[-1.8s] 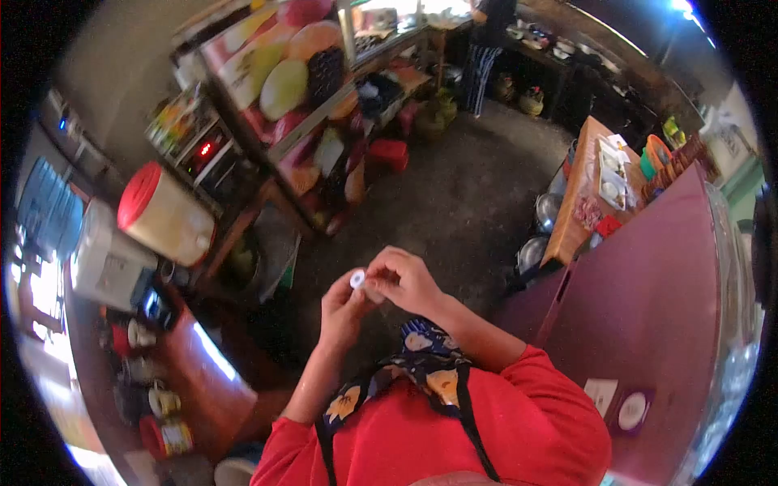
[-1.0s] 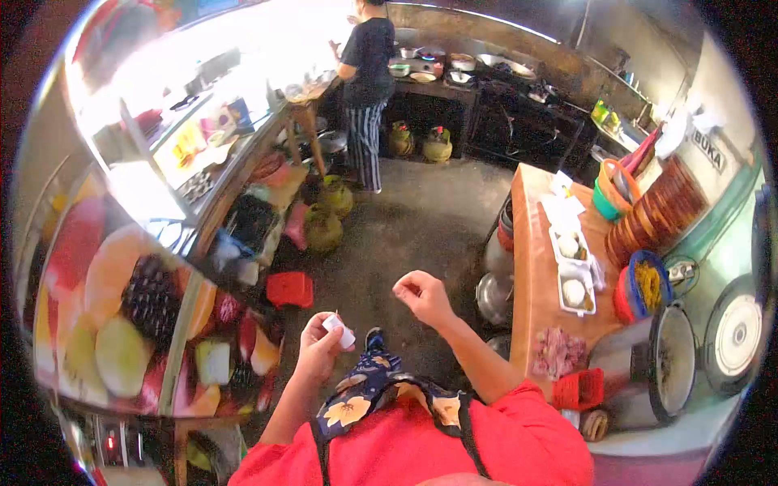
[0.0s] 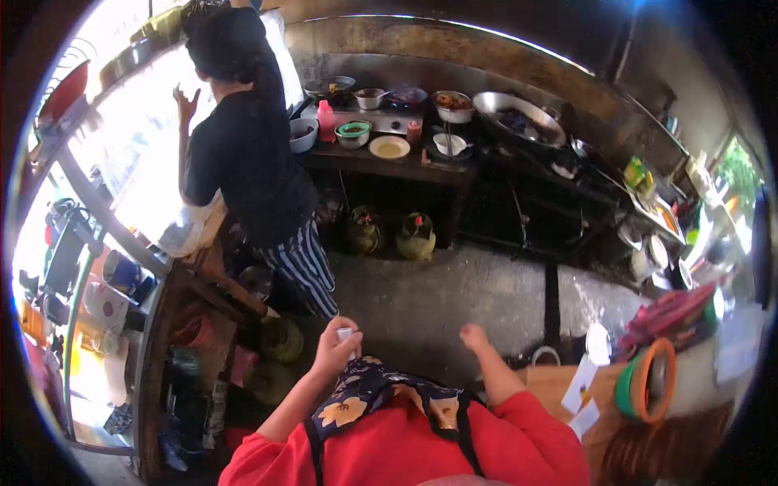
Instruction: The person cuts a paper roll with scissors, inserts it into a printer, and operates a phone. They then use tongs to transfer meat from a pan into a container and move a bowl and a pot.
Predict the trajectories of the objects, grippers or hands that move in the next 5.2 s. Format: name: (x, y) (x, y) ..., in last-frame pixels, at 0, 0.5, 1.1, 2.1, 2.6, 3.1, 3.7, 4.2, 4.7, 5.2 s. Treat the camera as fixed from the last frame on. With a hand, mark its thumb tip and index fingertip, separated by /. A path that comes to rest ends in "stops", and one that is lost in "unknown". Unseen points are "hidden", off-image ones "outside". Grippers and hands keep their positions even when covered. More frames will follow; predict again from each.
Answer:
small white paper roll: (346, 335) (341, 189) (347, 120) (427, 204) (459, 325) (477, 353) (457, 362) (422, 405) (314, 477) outside
left hand: (360, 335)/(355, 331) (350, 189)/(346, 189) (338, 118)/(344, 117) (438, 198)/(413, 199) (468, 317)/(443, 328) (489, 341)/(458, 356) (468, 352)/(442, 370) (437, 392)/(408, 411) (318, 470)/(305, 480) outside
right hand: (461, 332)/(463, 331) (389, 135)/(393, 129) (380, 123)/(382, 125) (435, 197)/(428, 200) (463, 306)/(462, 308) (478, 338)/(477, 336) (465, 349)/(442, 360) (424, 396)/(408, 403) (314, 473)/(312, 476) outside

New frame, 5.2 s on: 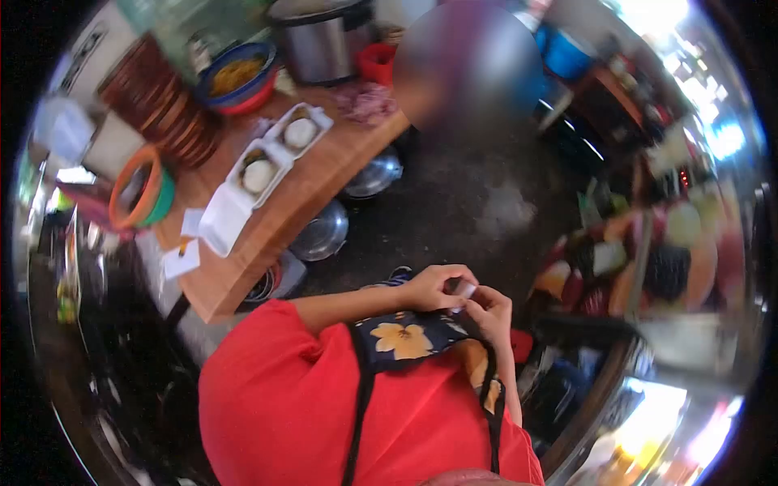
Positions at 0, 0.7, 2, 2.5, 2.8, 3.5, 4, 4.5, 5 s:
small white paper roll: (463, 293) (465, 179) (493, 398) (459, 479) outside outside outside outside (142, 473)
kitchen knife with wooden handle: hidden hidden hidden outside outside outside outside outside (122, 474)
left hand: (465, 303)/(474, 286) (468, 185)/(467, 172) (499, 410)/(503, 407) outside/(456, 485) outside outside outside outside (145, 483)/(147, 477)
right hand: (466, 301)/(466, 293) (473, 188)/(464, 187) (449, 441)/(451, 438) (292, 396)/(294, 391) (284, 417)/(285, 414) outside outside (157, 474)/(161, 477) (141, 462)/(146, 467)

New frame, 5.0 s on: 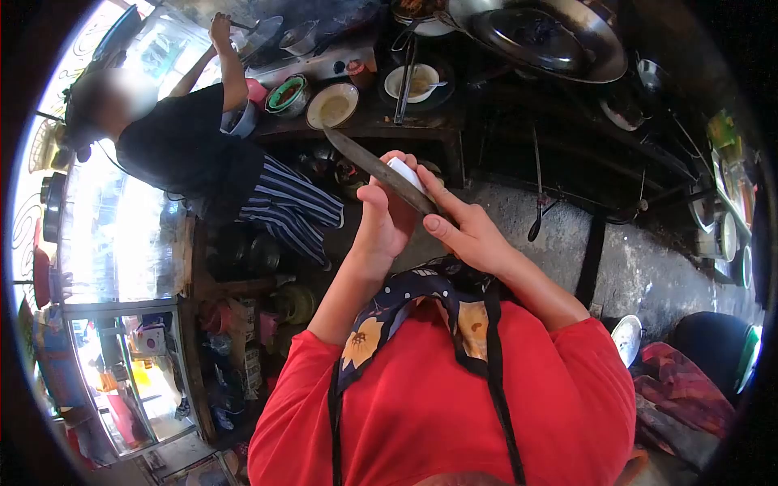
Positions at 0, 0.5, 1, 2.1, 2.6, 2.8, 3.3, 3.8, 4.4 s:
kitchen knife with wooden handle: (391, 177) (410, 178) (404, 207) (413, 201) (424, 199) (426, 196) (434, 185) (428, 178) (426, 182)
left hand: (352, 196)/(400, 152) (366, 175)/(408, 166) (363, 193)/(403, 175) (371, 181)/(402, 177) (380, 177)/(412, 177) (381, 176)/(414, 176) (385, 171)/(418, 171) stops
right hand: (425, 224)/(426, 173) (436, 224)/(429, 184) (433, 238)/(425, 191) (433, 228)/(426, 186) (440, 227)/(430, 183) (441, 226)/(430, 183) (445, 218)/(434, 178) (441, 217)/(432, 181) (438, 220)/(427, 177)

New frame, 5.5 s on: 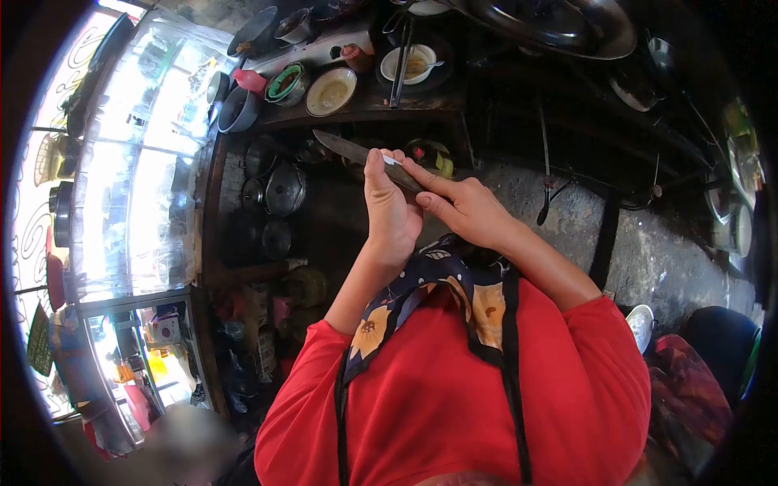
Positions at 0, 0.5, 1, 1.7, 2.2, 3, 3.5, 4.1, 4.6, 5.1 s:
small white paper roll: (390, 160) (390, 156) (393, 149) (392, 150) (387, 161) (377, 176) (372, 181) (335, 184) (267, 204) (209, 233)
kitchen knife with wooden handle: (388, 169) (384, 164) (384, 157) (381, 157) (378, 166) (369, 180) (365, 185) (326, 191) (267, 183) (204, 239)
left hand: (366, 150)/(391, 156) (356, 149)/(391, 150) (354, 141)/(393, 144) (349, 145)/(388, 147) (346, 155)/(385, 156) (338, 170)/(376, 170) (331, 176)/(370, 173) (294, 186)/(335, 179) (232, 200)/(263, 191) (189, 243)/(210, 227)
right hand: (422, 199)/(410, 162) (418, 199)/(409, 154) (416, 192)/(412, 145) (414, 194)/(408, 149) (411, 204)/(404, 158) (402, 219)/(393, 172) (393, 222)/(385, 176) (359, 223)/(349, 178) (279, 200)/(281, 194) (220, 253)/(216, 227)

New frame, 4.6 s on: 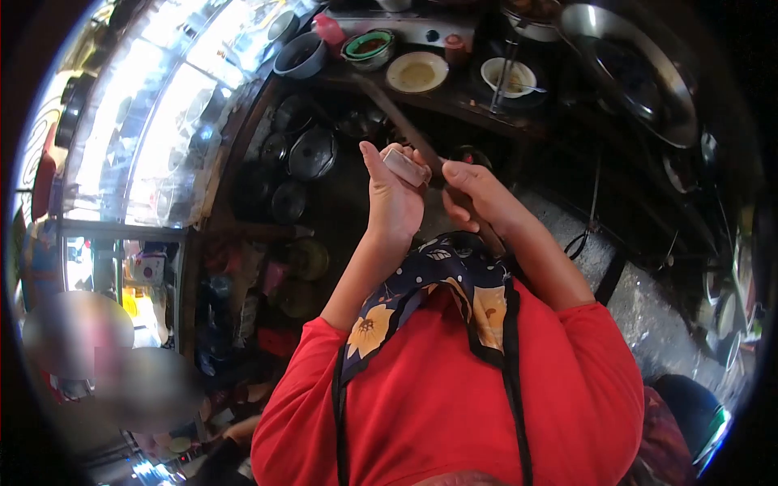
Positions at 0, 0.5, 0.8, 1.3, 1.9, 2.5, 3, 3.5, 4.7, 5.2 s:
small white paper roll: (405, 166) (287, 174) (267, 184) (284, 155) (327, 95) (366, 96) (353, 96) (341, 90) (344, 96) (350, 104)
kitchen knife with wooden handle: (419, 143) (274, 181) (253, 181) (267, 147) (316, 91) (360, 76) (334, 78) (328, 77) (331, 90) (354, 78)
left hand: (360, 144)/(401, 150) (251, 178)/(289, 167) (237, 185)/(270, 171) (255, 156)/(289, 144) (301, 94)/(335, 94) (331, 84)/(363, 83) (327, 90)/(353, 87) (318, 90)/(343, 85) (313, 94)/(335, 88) (322, 92)/(346, 89)
right hand: (443, 169)/(420, 161) (304, 204)/(302, 169) (280, 197)/(278, 173) (295, 161)/(294, 144) (342, 115)/(339, 91) (382, 88)/(371, 94) (364, 100)/(358, 86) (356, 100)/(351, 90) (362, 110)/(356, 94) (377, 85)/(365, 96)

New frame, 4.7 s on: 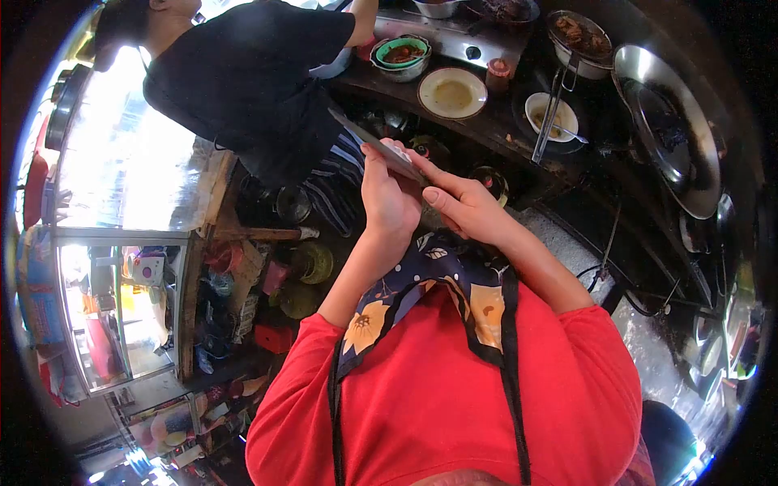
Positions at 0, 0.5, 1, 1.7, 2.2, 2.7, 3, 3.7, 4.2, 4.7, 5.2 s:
small white paper roll: (399, 156) (401, 162) (384, 191) (378, 184) (363, 185) (320, 221) (312, 230) (287, 242) (294, 238) (296, 232) (296, 229)
kitchen knife with wooden handle: (389, 156) (417, 142) (498, 131) (496, 112) (487, 127) stops
left hand: (360, 147)/(388, 143) (368, 140)/(398, 140) (374, 178)/(381, 175) (365, 177)/(369, 172) (352, 179)/(350, 177) (308, 220)/(307, 217) (298, 234)/(299, 226) (275, 248)/(274, 232) (279, 245)/(276, 226) (284, 240)/(285, 219) (293, 238)/(286, 211)
right hand: (426, 192)/(414, 158) (449, 162)/(422, 157) (495, 166)/(512, 139) (498, 130)/(502, 110) (375, 177)/(367, 165) (323, 210)/(325, 211) (309, 216)/(312, 216) (277, 225)/(281, 226) (294, 227)/(295, 226) (299, 217)/(297, 217) (292, 212)/(288, 209)

